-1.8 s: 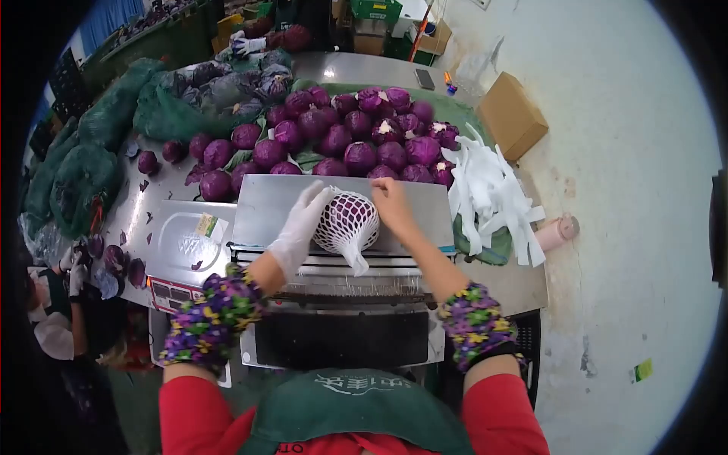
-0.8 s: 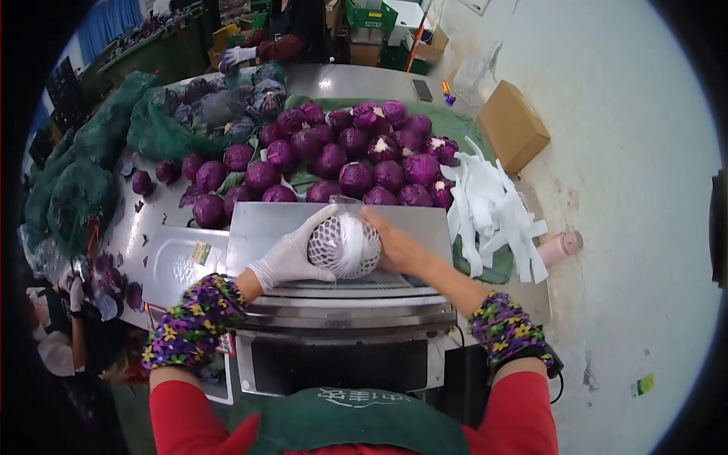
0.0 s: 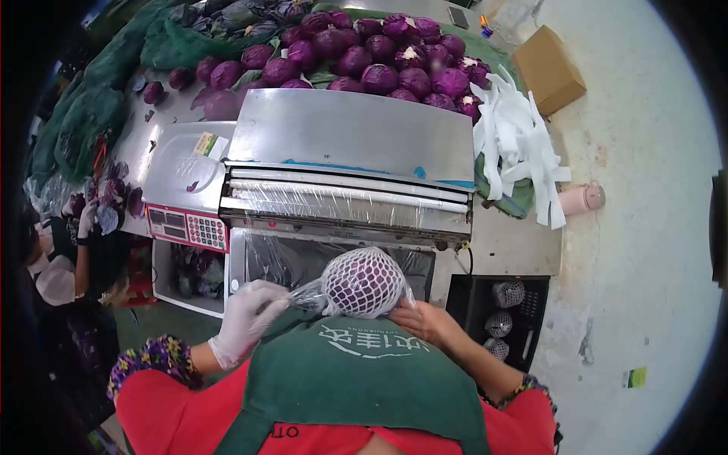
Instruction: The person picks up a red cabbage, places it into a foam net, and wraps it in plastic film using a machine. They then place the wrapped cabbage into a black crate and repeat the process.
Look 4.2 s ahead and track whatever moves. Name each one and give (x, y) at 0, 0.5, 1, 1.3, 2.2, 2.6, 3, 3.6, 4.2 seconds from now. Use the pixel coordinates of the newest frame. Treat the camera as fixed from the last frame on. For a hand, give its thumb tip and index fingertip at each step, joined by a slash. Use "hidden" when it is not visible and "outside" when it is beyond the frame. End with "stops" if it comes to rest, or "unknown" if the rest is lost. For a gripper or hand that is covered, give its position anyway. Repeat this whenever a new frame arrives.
red cabbage in foam net: (363, 283) (377, 320) (374, 399) (456, 384) (507, 375) (556, 338) hidden hidden hidden
red cabbage: (474, 73) (474, 73) (474, 73) (474, 73) (474, 73) (474, 73) (474, 64) (488, 42) (347, 121)
white foam net: hidden hidden hidden hidden hidden hidden (497, 133) (514, 72) (364, 179)
white foam net: hidden hidden hidden hidden hidden hidden hidden (540, 125) (389, 134)
clear plastic film: (341, 267) (362, 215) stops
left hand: (288, 301)/(291, 289) (334, 320)/(340, 326) (371, 328)/(383, 337) (435, 331)/(438, 335) (445, 196)/(449, 171) (470, 81)/(485, 58) (483, 76)/(473, 53) (497, 57)/(480, 27) (345, 155)/(362, 94)
right hand: (413, 304)/(393, 305) (402, 321)/(398, 317) (378, 347)/(354, 359) (457, 358)/(448, 339) (507, 354)/(509, 357) (515, 177)/(518, 169) (493, 154)/(497, 149) (540, 121)/(531, 116) (380, 136)/(387, 111)

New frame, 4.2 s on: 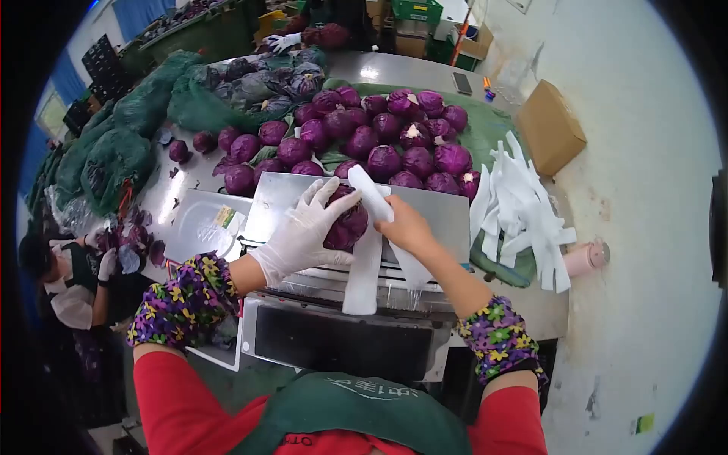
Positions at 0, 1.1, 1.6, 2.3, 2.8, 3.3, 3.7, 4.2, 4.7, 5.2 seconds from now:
red cabbage: (342, 218) (315, 230) (315, 230) (315, 230) (309, 275) (299, 365) (361, 260) (357, 223) (352, 225) (354, 218)
white foam net: (364, 264) (338, 373) (410, 358) (331, 184) (334, 267) (305, 371) (363, 247) (356, 226) (351, 226) (354, 218)
white foam net: (387, 222) (497, 177) hidden hidden hidden hidden hidden hidden hidden hidden
clear plastic film: (340, 287) (340, 287) (340, 287) (340, 287) (340, 287) (340, 287) (340, 287) (340, 287) (346, 293) (355, 249)
left hand: (342, 248)/(355, 194) (271, 308)/(275, 304) (306, 284)/(313, 285) (268, 177)/(265, 175) (291, 220)/(323, 227) (262, 302)/(289, 311) (263, 232)/(294, 213) (329, 176)/(340, 178) (278, 274)/(298, 264) (320, 248)/(326, 172)
right hand: (378, 224)/(386, 199) (496, 204)/(502, 197) (375, 297)/(372, 295) (377, 187)/(378, 191) (362, 252)/(360, 240) (362, 317)/(340, 322) (430, 230)/(389, 214) (397, 205)/(386, 204) (419, 295)/(413, 290) (403, 208)/(387, 181)

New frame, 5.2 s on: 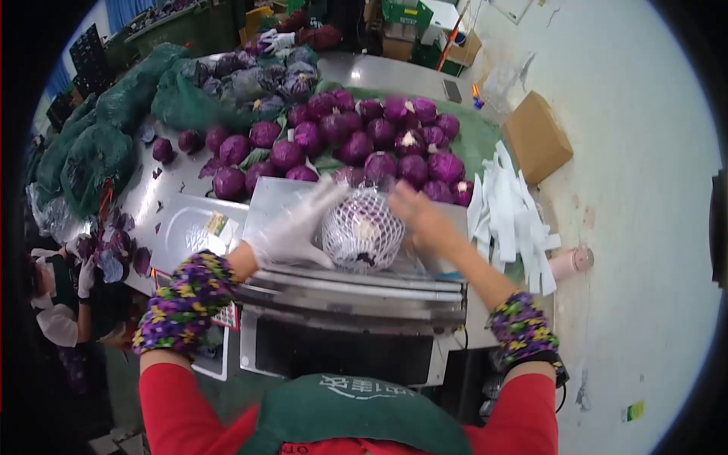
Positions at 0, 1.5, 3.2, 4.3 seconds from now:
red cabbage: (363, 230) (371, 387) (471, 357) hidden
red cabbage: (446, 168) (446, 168) (446, 168) (456, 150)
white foam net: (363, 230) (371, 389) (471, 357) hidden
clear plastic film: (359, 259) (277, 294) stops
left hand: (331, 261)/(339, 183) (351, 392)/(354, 390) (424, 389)/(420, 375) (467, 158)/(452, 129)
right hand: (409, 220)/(397, 194) (385, 395)/(383, 387) (479, 367)/(471, 370) (503, 177)/(507, 174)

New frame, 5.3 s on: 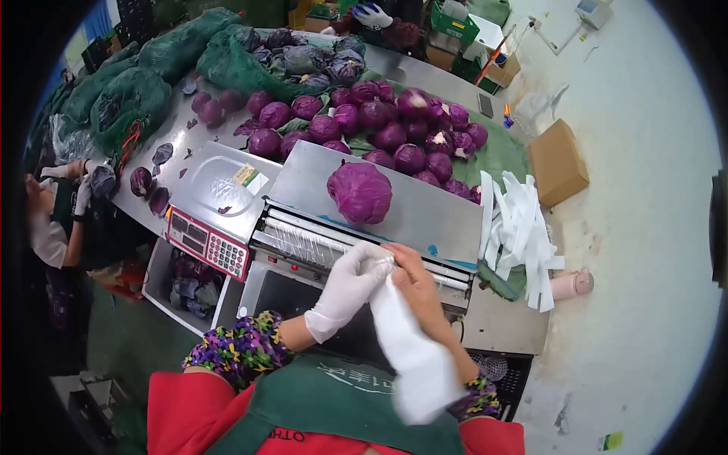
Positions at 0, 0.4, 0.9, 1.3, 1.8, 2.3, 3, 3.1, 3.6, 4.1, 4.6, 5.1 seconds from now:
red cabbage: (359, 192) (359, 192) (359, 192) (358, 227) (339, 356) (219, 200) (175, 179) (175, 179) (204, 186) (357, 198) (401, 214) (401, 214)
white foam net: (409, 347) (383, 341) (350, 172) (374, 219) (342, 360) (214, 207) (184, 186) (184, 186) (209, 191) (358, 207) (398, 219) (398, 219)
clear plastic film: (301, 242) (301, 242) (301, 242) (301, 242) (301, 242) (301, 242) (301, 242) (301, 242) (301, 242) (301, 242) (301, 242) (382, 269)
left hand: (384, 263)/(383, 259) (374, 265)/(375, 260) (314, 149)/(303, 147) (340, 188)/(355, 193) (298, 288)/(320, 293) (187, 188)/(197, 178) (124, 182)/(128, 176) (121, 186)/(125, 180) (192, 172)/(197, 160) (349, 164)/(352, 170) (283, 228)/(307, 206) (312, 248)/(318, 254)
right hand: (401, 264)/(386, 255) (385, 265)/(381, 267) (390, 174)/(390, 183) (406, 202)/(400, 205) (372, 302)/(347, 316) (247, 159)/(241, 162) (220, 159)/(231, 142) (220, 168)/(229, 149) (217, 185)/(235, 164) (378, 168)/(380, 172) (462, 269)/(455, 244) (460, 298)/(461, 301)

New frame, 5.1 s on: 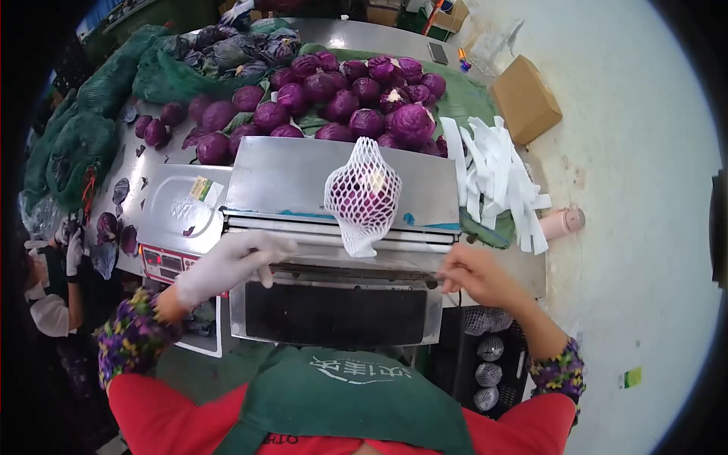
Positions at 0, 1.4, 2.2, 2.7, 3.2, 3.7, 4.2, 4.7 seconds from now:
red cabbage: (363, 195) (363, 325) (390, 372) (337, 408) (498, 365) (458, 324) hidden hidden
red cabbage: (412, 124) (412, 124) (412, 124) (412, 124) (412, 124) (412, 124) (412, 124) (415, 103)
white foam net: (363, 197) (362, 324) (392, 367) (338, 401) (491, 363) (455, 323) hidden hidden
clear plastic film: (355, 262) (342, 317) (266, 259) stops
left hand: (275, 259)/(284, 262) (276, 317)/(287, 330) (394, 372)/(395, 364) (315, 376)/(341, 363) (465, 367)/(461, 367) (418, 339)/(416, 335) (414, 154)/(420, 97) (432, 106)/(414, 77)
right hand: (446, 272)/(449, 274) (419, 334)/(408, 340) (391, 332)/(397, 333) (358, 348)/(351, 335) (508, 366)/(496, 351) (446, 329)/(457, 315) (516, 285)/(518, 279) (454, 151)/(463, 141)

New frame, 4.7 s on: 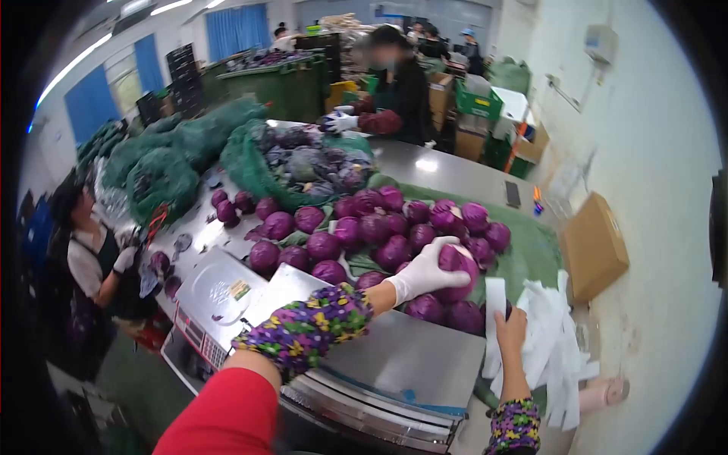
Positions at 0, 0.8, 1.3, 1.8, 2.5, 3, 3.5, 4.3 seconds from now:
red cabbage: (453, 272) (308, 374) (308, 374) (308, 374) (311, 398) (269, 454) (349, 357) (346, 354)
white foam net: (495, 322) (362, 454) outside outside (351, 397) outside (355, 363) (348, 358)
clear plastic film: (251, 381) (251, 381) (251, 381) (251, 381) (251, 381) (251, 381) (251, 381) (313, 403)
left hand: (465, 281)/(457, 241) (343, 397)/(349, 364) (299, 437)/(307, 432) (306, 451)/(315, 443) (310, 344)/(342, 367) (267, 393)/(283, 400) (339, 318)/(356, 321) (263, 371)/(268, 370)
right hand: (498, 317)/(512, 307) (361, 422)/(365, 415) (316, 447)/(327, 420) outside/(353, 448) (373, 391)/(373, 380) (312, 436)/(292, 426) (391, 329)/(373, 327) (399, 435)/(397, 434)

